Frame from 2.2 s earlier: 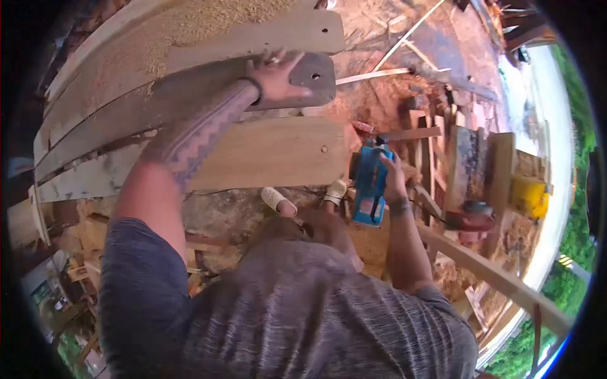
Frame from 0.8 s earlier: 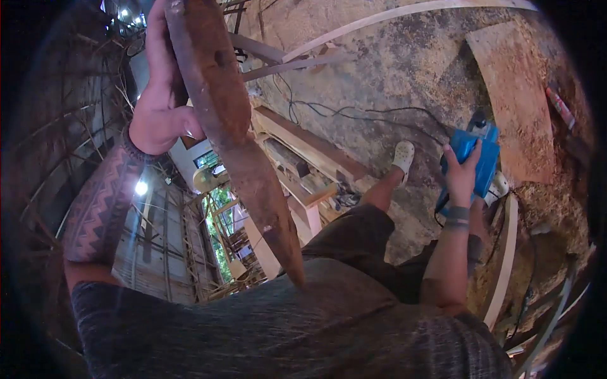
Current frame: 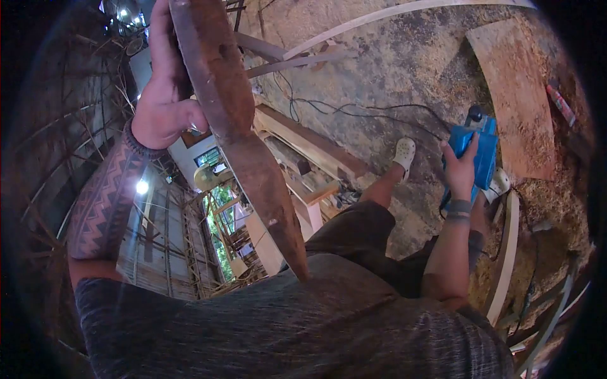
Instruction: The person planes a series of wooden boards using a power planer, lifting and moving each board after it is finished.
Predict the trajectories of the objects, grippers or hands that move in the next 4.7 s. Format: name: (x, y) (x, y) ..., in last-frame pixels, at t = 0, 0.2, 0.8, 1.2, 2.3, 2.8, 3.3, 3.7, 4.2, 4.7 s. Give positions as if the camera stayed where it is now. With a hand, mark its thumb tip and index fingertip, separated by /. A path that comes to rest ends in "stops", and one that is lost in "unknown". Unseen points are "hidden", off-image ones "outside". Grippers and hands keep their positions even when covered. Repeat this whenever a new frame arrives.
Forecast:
blue power planer: (471, 156) (471, 157) (459, 190) (278, 360) (115, 300) (219, 330) (204, 302) (183, 260) (172, 209) (199, 232)
black power cord: (379, 112) (379, 112) hidden hidden (446, 256) (351, 277) (371, 274) (357, 277) (339, 271) (311, 297)
left hand: (227, 83)/(156, 6) (224, 84)/(157, 6) (208, 111)/(169, 3) (210, 98)/(154, 20) (317, 277)/(326, 267) (226, 284)/(231, 279) (243, 286)/(245, 279) (230, 290)/(236, 283) (218, 290)/(227, 285) (182, 310)/(186, 301)
right hand: (446, 143)/(477, 134) (446, 143)/(477, 134) (439, 179)/(472, 162) outside (89, 315)/(97, 318) outside (187, 364)/(186, 357) (160, 304)/(158, 280) (155, 208)/(168, 190) (169, 279)/(171, 247)

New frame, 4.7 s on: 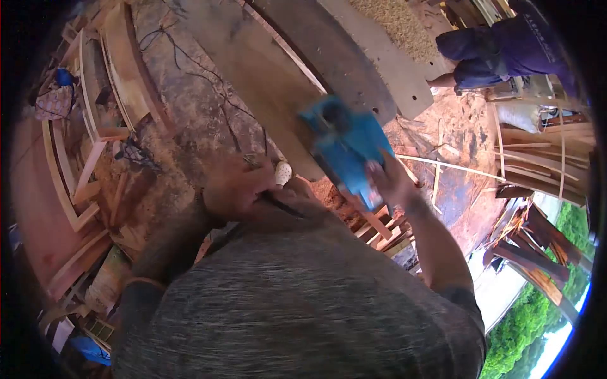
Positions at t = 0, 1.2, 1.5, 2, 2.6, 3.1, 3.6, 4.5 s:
blue power planer: (349, 148) (263, 59) (296, 110) (335, 166) (224, 55) (337, 186) (271, 124) (336, 193)
black power cord: (283, 206) (290, 216) (270, 229) (272, 213) (260, 212) (275, 234) (258, 236) (266, 240)
left hand: (284, 199)/(266, 190) (272, 227)/(257, 211) (268, 228)/(261, 211) (263, 221)/(254, 195) (233, 227)/(218, 212) (259, 236)/(256, 213) (246, 244)/(245, 224) (257, 245)/(261, 230)
right hand: (369, 164)/(373, 156) (255, 31)/(268, 48) (311, 104)/(313, 108) (358, 191)/(360, 174) (218, 28)/(228, 45) (368, 218)/(365, 197) (288, 123)/(291, 124) (362, 225)/(362, 203)

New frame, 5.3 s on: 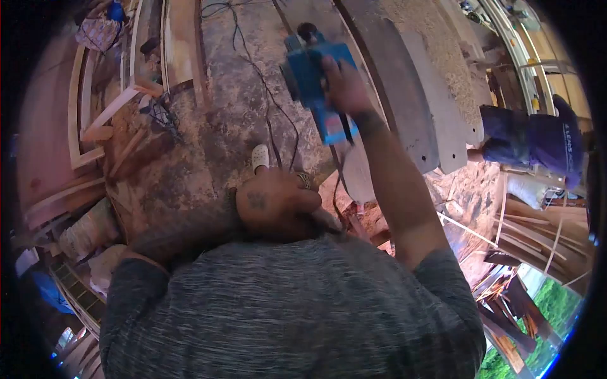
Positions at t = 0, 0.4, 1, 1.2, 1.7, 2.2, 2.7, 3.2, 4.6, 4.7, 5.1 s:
blue power planer: (318, 81) (355, 155) (367, 181) (355, 153) (316, 77) (303, 30) (386, 193) (338, 62) (401, 176) (401, 185) (368, 110)
black power cord: (332, 220) (337, 238) (332, 241) (329, 237) (337, 213) (316, 187) (343, 228) (327, 177) (304, 90) (304, 90) (319, 162)
left hand: (312, 231)/(302, 216) (330, 244)/(331, 223) (332, 243)/(339, 232) (326, 238)/(341, 230) (305, 230)/(309, 217) (290, 204)/(279, 195) (331, 217)/(333, 205) (317, 164)/(298, 144) (387, 147)/(397, 129) (396, 156)/(408, 132) (321, 157)/(311, 139)
right hand: (323, 64)/(327, 71) (367, 170)/(370, 161) (386, 202)/(381, 192) (373, 163)/(369, 168) (329, 56)/(328, 73) outside/(305, 18) (401, 217)/(399, 206) (345, 59)/(352, 58) (420, 184)/(411, 179) (415, 192)/(408, 184) (379, 115)/(379, 118)

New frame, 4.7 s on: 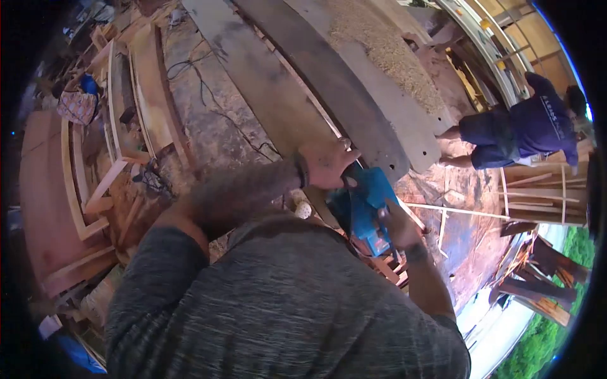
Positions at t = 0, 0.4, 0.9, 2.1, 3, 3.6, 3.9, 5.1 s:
blue power planer: (364, 205) (313, 145) (250, 73) (254, 77) (342, 153) (260, 53) (258, 48) (239, 54)
black power cord: (252, 144) (281, 205) (263, 184) (245, 192) (276, 183) (244, 147) (241, 140) (210, 118)
left hand: (351, 180)/(357, 153) (274, 205)/(263, 191) (250, 178)/(234, 180) (246, 194)/(229, 189) (284, 188)/(274, 178) (250, 169)/(240, 163) (247, 169)/(234, 166) (234, 148)/(224, 139)
right hand: (380, 207)/(374, 201) (323, 147)/(326, 149) (245, 50)/(251, 63) (249, 56)/(259, 68) (357, 172)/(362, 161) (258, 30)/(266, 43) (253, 24)/(260, 34) (233, 32)/(242, 43)

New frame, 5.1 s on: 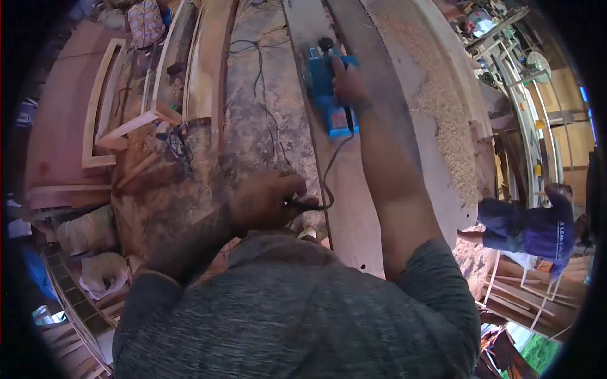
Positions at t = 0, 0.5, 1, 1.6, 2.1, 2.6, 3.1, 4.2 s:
blue power planer: (328, 85) (368, 229) (373, 272) (336, 120) (356, 240) (336, 184) (328, 152) (344, 219)
black power cord: (315, 207) (337, 282) (337, 282) (306, 256) (316, 351) (295, 322) (320, 325) (335, 324)
left hand: (302, 208)/(296, 194) (359, 189)/(354, 171) (371, 252)/(380, 231) (279, 234)/(271, 227) (306, 310)/(314, 301) (289, 291)/(297, 278) (291, 288)/(289, 281) (302, 297)/(308, 286)
right hand: (334, 61)/(335, 75) (378, 233)/(379, 234) (379, 283)/(379, 280) (339, 97)/(339, 108) (360, 255)/(367, 243) (340, 186)/(345, 181) (336, 134)/(337, 145) (352, 220)/(352, 224)

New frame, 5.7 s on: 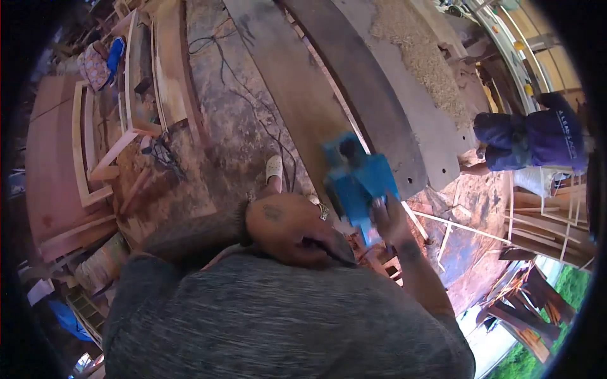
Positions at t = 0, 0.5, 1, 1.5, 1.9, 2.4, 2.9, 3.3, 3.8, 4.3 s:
blue power planer: (359, 184) (289, 73) (342, 146) (382, 224) (352, 142) (303, 56) (370, 149) (382, 176) (380, 169) (382, 176)
black power cord: (327, 251) (302, 208) (296, 219) (318, 225) (315, 217) (292, 172) (263, 113) stops
left hand: (320, 256)/(337, 253) (288, 228)/(303, 209) (292, 192)/(289, 179) (311, 218)/(312, 199) (310, 201)/(311, 173) (275, 175)/(273, 167) (346, 119)/(326, 106) (347, 149)/(344, 132) (355, 148)/(349, 126) (362, 161)/(348, 132)
right hand: (375, 201)/(379, 189) (285, 45)/(292, 60) (358, 148)/(358, 142) (401, 251)/(405, 236) (365, 138)/(365, 148) (301, 28)/(308, 48) (351, 170)/(373, 144) (355, 202)/(380, 167) (356, 200)/(379, 164) (365, 202)/(385, 168)

